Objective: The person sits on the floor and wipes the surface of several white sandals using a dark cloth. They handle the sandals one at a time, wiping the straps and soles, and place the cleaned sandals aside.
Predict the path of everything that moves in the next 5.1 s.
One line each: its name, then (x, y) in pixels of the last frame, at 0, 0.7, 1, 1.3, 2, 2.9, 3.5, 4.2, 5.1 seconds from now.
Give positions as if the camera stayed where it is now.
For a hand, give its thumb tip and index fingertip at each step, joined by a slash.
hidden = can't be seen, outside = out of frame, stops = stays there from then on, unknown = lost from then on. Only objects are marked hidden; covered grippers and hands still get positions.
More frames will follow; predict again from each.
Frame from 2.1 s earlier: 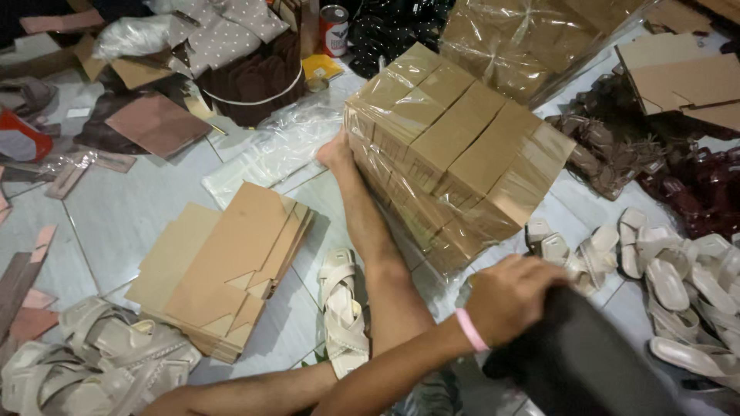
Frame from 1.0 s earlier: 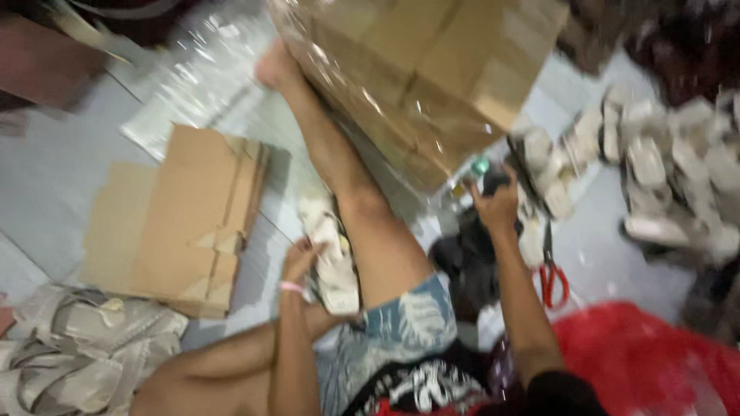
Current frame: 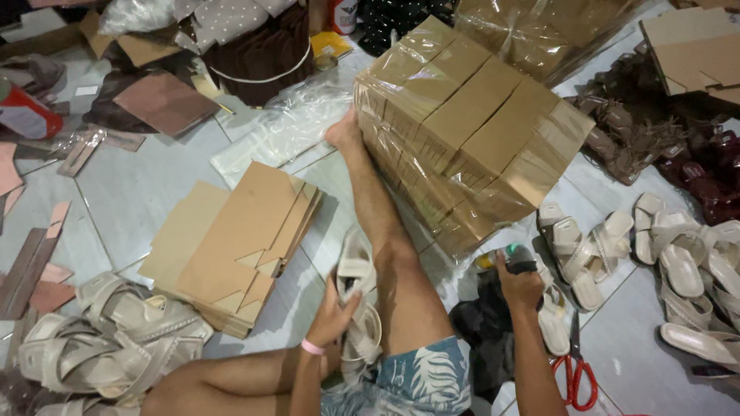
white cross-strap sandal: (354, 277) (364, 225) (385, 231) (383, 236) (394, 273) (399, 275) (401, 278) (404, 279) (398, 278)
white cross-strap sandal: (362, 341) (346, 320) (339, 312) stops
small dark brush with grey tip: (520, 265) (555, 310) (556, 315) (584, 301) (489, 312) (421, 302) (420, 331) (420, 355) (408, 298)
small clear bottle with green cap: (497, 258) (571, 277) (573, 284) (529, 274) (490, 251) stops
left hand: (359, 293)/(340, 263) (361, 248)/(363, 229) (376, 252)/(373, 222) (352, 254)/(377, 228) (367, 279)/(389, 266) (362, 299)/(377, 273) (367, 300)/(376, 274) (361, 297)/(382, 279) (376, 303)/(374, 277)
right hand: (499, 254)/(518, 267) (586, 288)/(575, 271) (593, 296)/(579, 280) (562, 276)/(582, 286) (473, 307)/(481, 302) (428, 329)/(424, 319) (429, 344)/(429, 337) (437, 368)/(438, 361) (418, 310)/(414, 302)

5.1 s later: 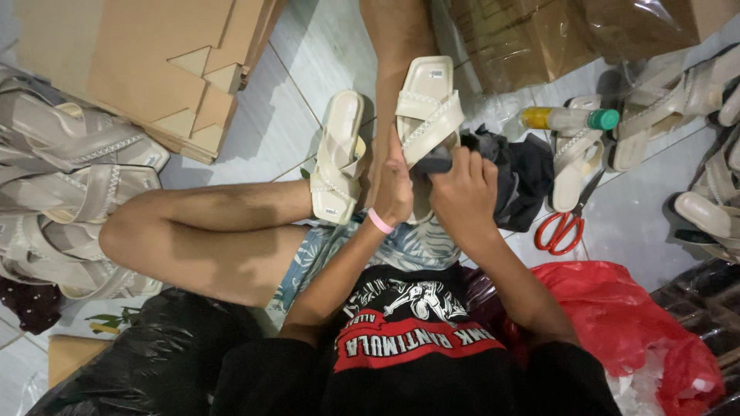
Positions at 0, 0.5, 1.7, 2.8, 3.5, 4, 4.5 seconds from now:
white cross-strap sandal: (425, 133) (424, 137) (425, 149) (426, 150) (432, 154) stops
small dark brush with grey tip: (431, 162) (449, 151) (578, 190) (594, 143) (601, 193) (663, 185) (594, 123)
small clear bottle with green cap: (569, 118) (569, 118) (569, 118) (562, 126) (656, 188) (609, 145) (556, 124)
left hand: (391, 163)/(389, 125) (388, 168)/(388, 125) (406, 171)/(400, 133) (423, 160)/(403, 125) (434, 162)/(419, 125) (431, 166)/(418, 130) (430, 165)/(413, 130)
right hand: (440, 178)/(437, 168) (446, 174)/(450, 170) (549, 174)/(567, 171) (577, 123)/(590, 135) (665, 187)/(651, 171) (665, 153)/(655, 169) (571, 106)/(581, 137)

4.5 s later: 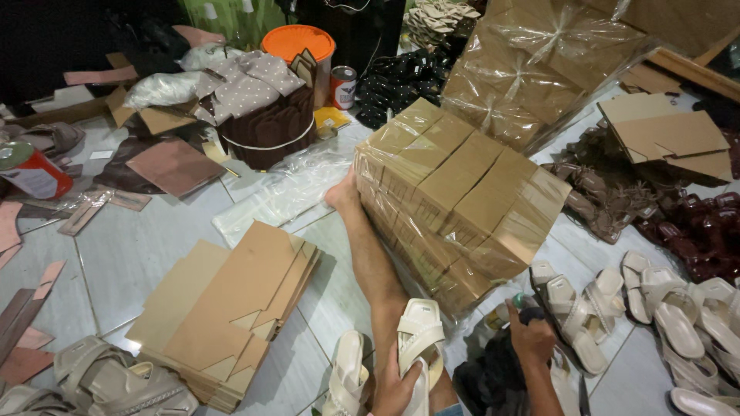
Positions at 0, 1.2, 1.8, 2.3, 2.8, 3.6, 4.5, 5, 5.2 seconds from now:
white cross-strap sandal: (419, 354) (402, 357) (405, 349) (401, 339) (407, 343) (400, 316) stops
small dark brush with grey tip: (530, 311) (470, 359) (457, 360) (451, 358) (454, 349) (461, 329) (428, 310) (426, 337) (425, 332)
left hand: (419, 363)/(400, 337) (405, 353)/(405, 344) (399, 343)/(409, 342) (399, 333)/(408, 333) (420, 359)/(408, 334) (418, 348)/(399, 320) (415, 344)/(398, 312) stops
right hand: (507, 302)/(528, 323) (456, 362)/(461, 362) (436, 364)/(439, 360) (427, 358)/(437, 364) (435, 350)/(445, 357) (453, 335)/(458, 336) (437, 333)/(439, 328) (437, 347)/(438, 340) (437, 345)/(438, 340)

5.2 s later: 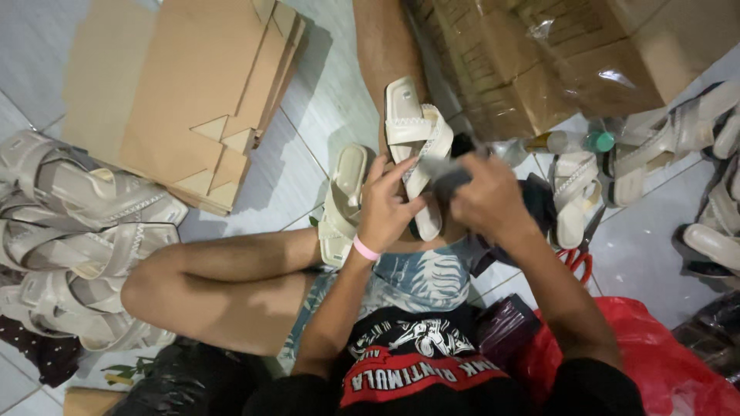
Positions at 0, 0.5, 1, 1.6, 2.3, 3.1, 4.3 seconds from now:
white cross-strap sandal: (417, 150) (428, 150) (421, 165) (416, 181) (423, 180) (426, 175) (414, 181)
small dark brush with grey tip: (446, 177) (434, 203) (483, 157) (466, 225) (493, 211) (469, 217) (453, 208)
left hand: (426, 197)/(417, 158) (421, 203)/(421, 159) (416, 201)/(406, 180) (409, 196)/(411, 178) (408, 207)/(396, 193) (400, 213)/(397, 200) (401, 202)/(392, 176)
right hand: (459, 195)/(462, 189) (453, 212)/(447, 200) (487, 181)/(490, 175) (442, 227)/(456, 211) (462, 226)/(488, 201) (449, 222)/(467, 202) (425, 225)/(447, 202)

